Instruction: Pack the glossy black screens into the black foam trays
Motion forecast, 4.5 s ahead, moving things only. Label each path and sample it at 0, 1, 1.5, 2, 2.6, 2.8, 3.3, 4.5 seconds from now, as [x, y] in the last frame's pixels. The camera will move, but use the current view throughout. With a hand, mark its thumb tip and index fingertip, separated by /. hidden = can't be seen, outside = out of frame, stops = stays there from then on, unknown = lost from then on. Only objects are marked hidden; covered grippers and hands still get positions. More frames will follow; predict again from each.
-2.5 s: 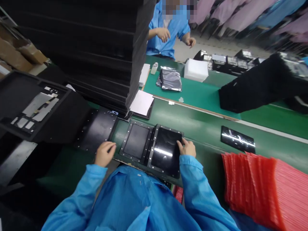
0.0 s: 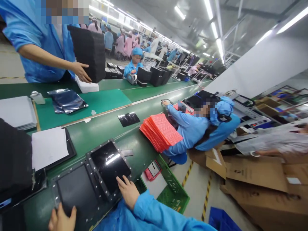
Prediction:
black studded fixture cover plate: [77, 194] [114, 169] [115, 167] [115, 167] [114, 169] [71, 196] stops
flat gray metal lever: [127, 153] [127, 153] [127, 153] [127, 153] [127, 157] [128, 154] [131, 157] [131, 150]
left hand: [72, 202]/[61, 198] [127, 188]/[123, 182] outside outside [92, 175]/[90, 171] [118, 167]/[113, 160] [134, 169]/[120, 158] [101, 182]/[93, 170]
right hand: [121, 190]/[114, 181] [125, 158]/[121, 162] [127, 157]/[124, 158] unknown

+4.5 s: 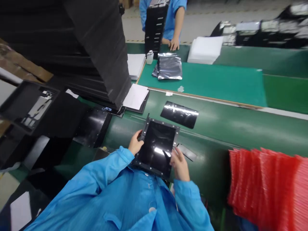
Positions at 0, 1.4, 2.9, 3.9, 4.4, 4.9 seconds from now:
glossy black screen: [157, 146] hidden hidden [22, 101] stops
glossy black screen: [180, 114] hidden [162, 149] [153, 145] [157, 145] [159, 149]

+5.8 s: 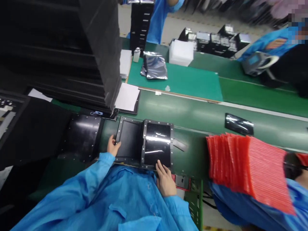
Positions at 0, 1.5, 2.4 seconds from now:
black studded fixture cover plate: [130, 140] [158, 145] [166, 149]
black studded plate: [81, 137] [83, 137] [89, 141]
left hand: [123, 143]/[118, 136] [76, 142]/[65, 141] [152, 146]/[149, 136]
right hand: [159, 175]/[153, 163] [124, 150]/[123, 148] [188, 153]/[191, 144]

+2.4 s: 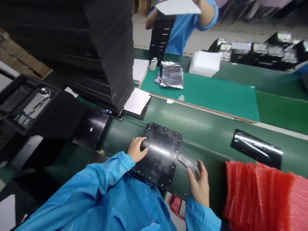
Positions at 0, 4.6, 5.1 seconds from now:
left hand: [147, 149]/[147, 139] [56, 168]/[56, 168] [28, 136]/[23, 135]

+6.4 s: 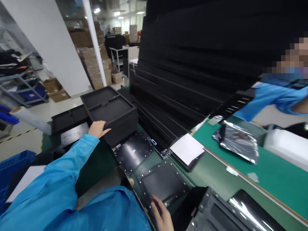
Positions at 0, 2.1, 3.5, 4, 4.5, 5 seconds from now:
glossy black screen: [253, 210] hidden outside outside outside outside
black foam tray: [108, 106] [127, 108] stops
left hand: [111, 127]/[107, 123] [135, 177]/[137, 175] [210, 202]/[206, 189] outside/[213, 217] outside [162, 193]/[166, 185]

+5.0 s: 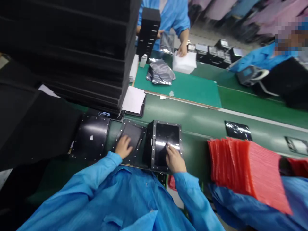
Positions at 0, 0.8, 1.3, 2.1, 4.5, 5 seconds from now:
glossy black screen: [167, 145] [182, 143] hidden hidden hidden hidden
black studded fixture cover plate: [130, 140] [159, 150] [173, 150] [167, 149] hidden hidden
left hand: [132, 150]/[132, 142] [173, 175]/[168, 160] [172, 180]/[169, 166] [152, 173]/[149, 168] unknown
right hand: [168, 155]/[163, 146] [175, 160]/[166, 154] [193, 152]/[185, 151] [190, 125]/[177, 128] unknown

